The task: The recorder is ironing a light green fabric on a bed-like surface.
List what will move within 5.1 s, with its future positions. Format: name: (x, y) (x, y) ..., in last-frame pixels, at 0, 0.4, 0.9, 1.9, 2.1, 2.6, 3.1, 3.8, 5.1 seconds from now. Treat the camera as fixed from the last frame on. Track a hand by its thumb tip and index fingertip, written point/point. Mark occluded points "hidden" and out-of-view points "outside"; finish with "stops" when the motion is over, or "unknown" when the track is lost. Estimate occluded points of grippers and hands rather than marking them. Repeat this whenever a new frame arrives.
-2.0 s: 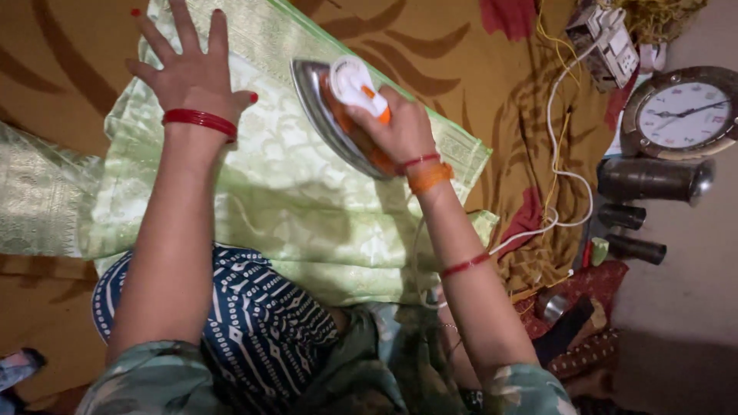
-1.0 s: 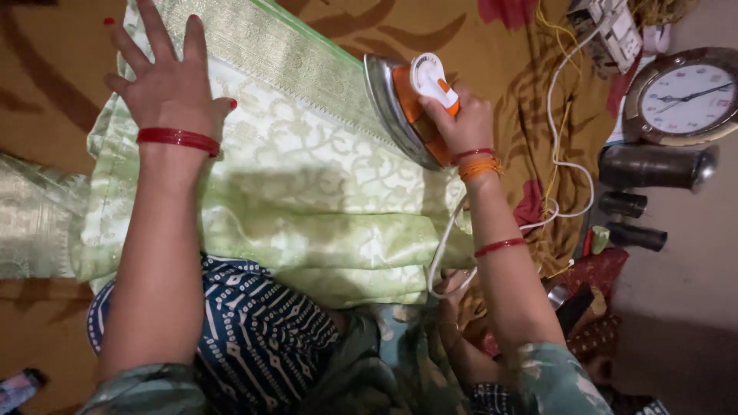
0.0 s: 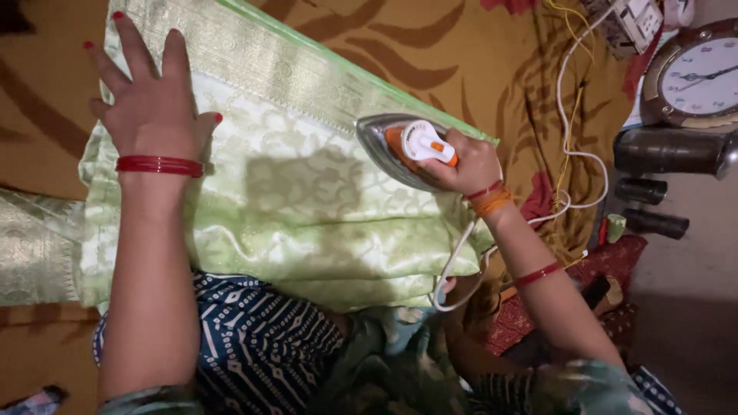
orange and white electric iron: (409, 150) (392, 119) (364, 150) (300, 106) (290, 81) (261, 173) (245, 111) (237, 73) (266, 75)
light green satin garment: (283, 179) (292, 178) (270, 183) (282, 192) (285, 195) (279, 218) (291, 192) (274, 191) (274, 183)
left hand: (217, 123)/(170, 32) (208, 116)/(163, 33) (132, 89)/(120, 36) (138, 112)/(133, 40) (135, 112)/(121, 45) (113, 109)/(103, 40) (121, 99)/(109, 42) (120, 83)/(113, 16) (202, 101)/(170, 33)
right hand: (420, 165)/(445, 149) (399, 121)/(428, 114) (369, 155)/(392, 144) (306, 109)/(339, 92) (289, 74)/(328, 63) (259, 189)/(281, 150) (234, 120)/(266, 87) (221, 58)/(274, 54) (258, 55)/(299, 54)

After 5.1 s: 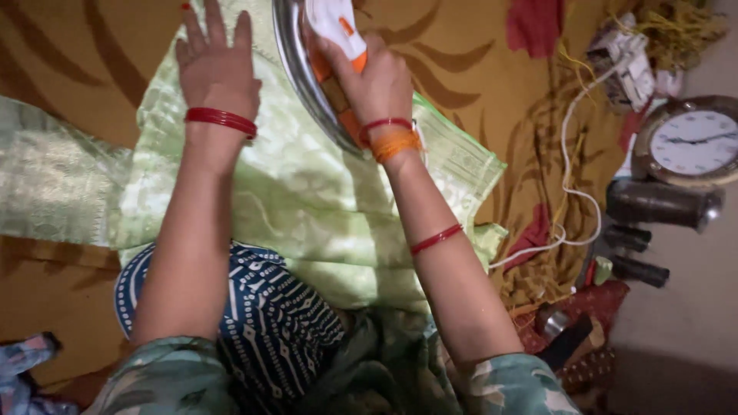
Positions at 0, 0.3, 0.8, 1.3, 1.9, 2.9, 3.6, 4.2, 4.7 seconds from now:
orange and white electric iron: (325, 63) (374, 157) (402, 140) (427, 147) (426, 194) (420, 187) (424, 165) (422, 183) (409, 198)
light green satin garment: (306, 167) (297, 170) (310, 167) (303, 169) (304, 181) (299, 174) (318, 156) (290, 184) (311, 181)
left hand: (254, 80)/(241, 13) (248, 81)/(232, 10) (250, 81)/(238, 9) (217, 51)/(226, 26) (322, 105)/(310, 57) (326, 106)/(313, 54) (338, 98)/(322, 48) (321, 113)/(313, 58) (360, 119)/(371, 101)
right hand: (325, 43)/(356, 50) (379, 153)/(401, 156) (405, 141)/(433, 142) (428, 162)/(451, 142) (428, 212)/(458, 203) (428, 201)/(446, 186) (426, 180)/(451, 163) (431, 185)/(450, 171) (399, 216)/(419, 202)

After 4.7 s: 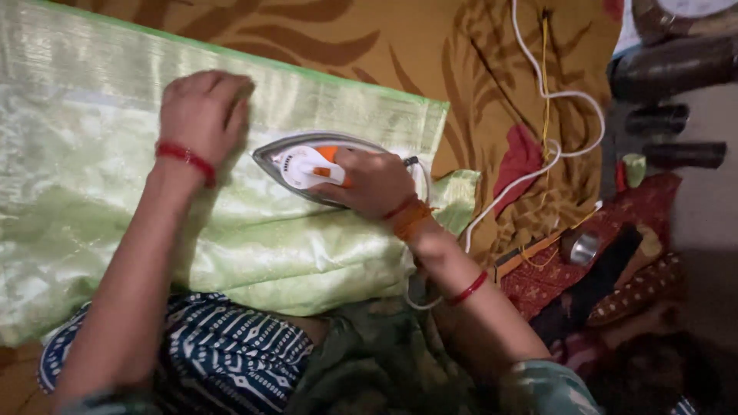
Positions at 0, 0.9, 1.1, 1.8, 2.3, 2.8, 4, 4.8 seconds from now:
orange and white electric iron: (321, 169) (330, 153) (333, 162) (353, 148) (360, 110) (331, 137) (272, 107) (273, 113)
light green satin garment: (219, 184) (223, 174) (222, 180) (239, 166) (238, 172) (237, 166) (229, 176) (229, 167)
left hand: (243, 105)/(248, 82) (330, 85)/(337, 77) (279, 79)/(278, 57) (206, 135)/(167, 96) (202, 135)/(160, 92) (204, 137)/(164, 95) (202, 136)/(160, 92) (198, 132)/(154, 90)
right hand: (314, 192)/(337, 169) (300, 173)/(315, 140) (300, 179)/(312, 144) (344, 149)/(363, 126) (347, 102)/(373, 93) (324, 144)/(345, 115) (256, 104)/(290, 85) (256, 113)/(282, 85)

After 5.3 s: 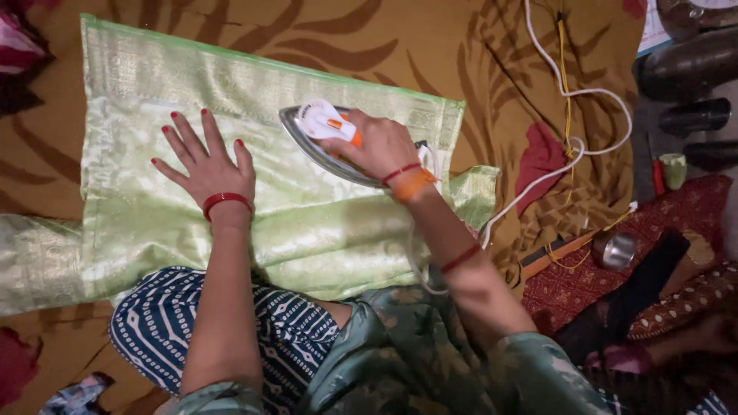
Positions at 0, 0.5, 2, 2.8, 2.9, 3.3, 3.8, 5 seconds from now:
orange and white electric iron: (334, 141) (360, 108) (409, 124) (411, 119) (410, 111) (413, 116) (418, 108) (417, 104)
right hand: (322, 146)/(342, 115) (350, 101)/(385, 94) (403, 116)/(435, 111) (408, 109)/(437, 106) (406, 100)/(436, 99) (411, 104)/(439, 105) (415, 92)/(443, 91) (420, 94)/(446, 84)

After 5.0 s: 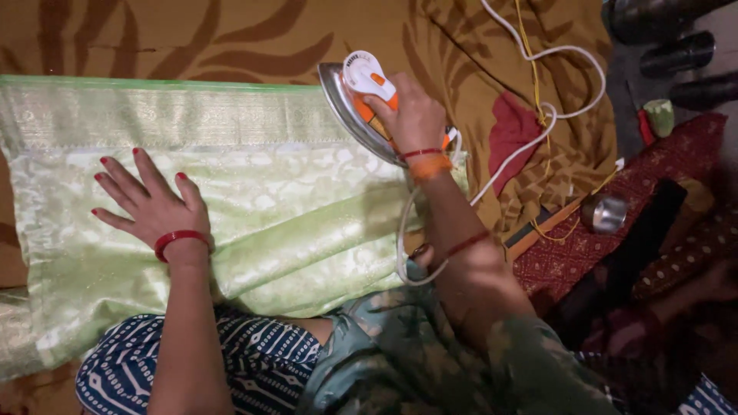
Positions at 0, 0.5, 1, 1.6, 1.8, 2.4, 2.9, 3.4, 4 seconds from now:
orange and white electric iron: (367, 108) (361, 129) (372, 92) (505, 21) (519, 43) (516, 43) (524, 71) (517, 69) (506, 81)
right hand: (368, 99)/(393, 83) (356, 122)/(387, 106) (391, 83)/(407, 70) (506, 35)/(525, 0) (519, 64)/(536, 45) (520, 62)/(535, 45) (514, 91)/(532, 82) (510, 89)/(528, 86) (436, 132)/(442, 124)

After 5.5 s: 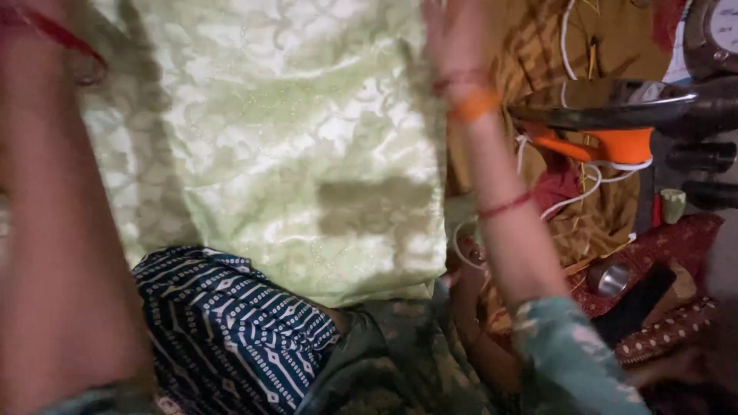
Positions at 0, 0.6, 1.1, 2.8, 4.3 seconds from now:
light green satin garment: (277, 133) (278, 132) (283, 119) (322, 106) (286, 121)
left hand: (125, 23)/outside (229, 141)/(186, 103) (131, 105)/(106, 111) unknown
right hand: (409, 27)/outside (392, 148)/(414, 114) (427, 150)/(431, 139) (459, 65)/(480, 38) (514, 125)/(507, 122)

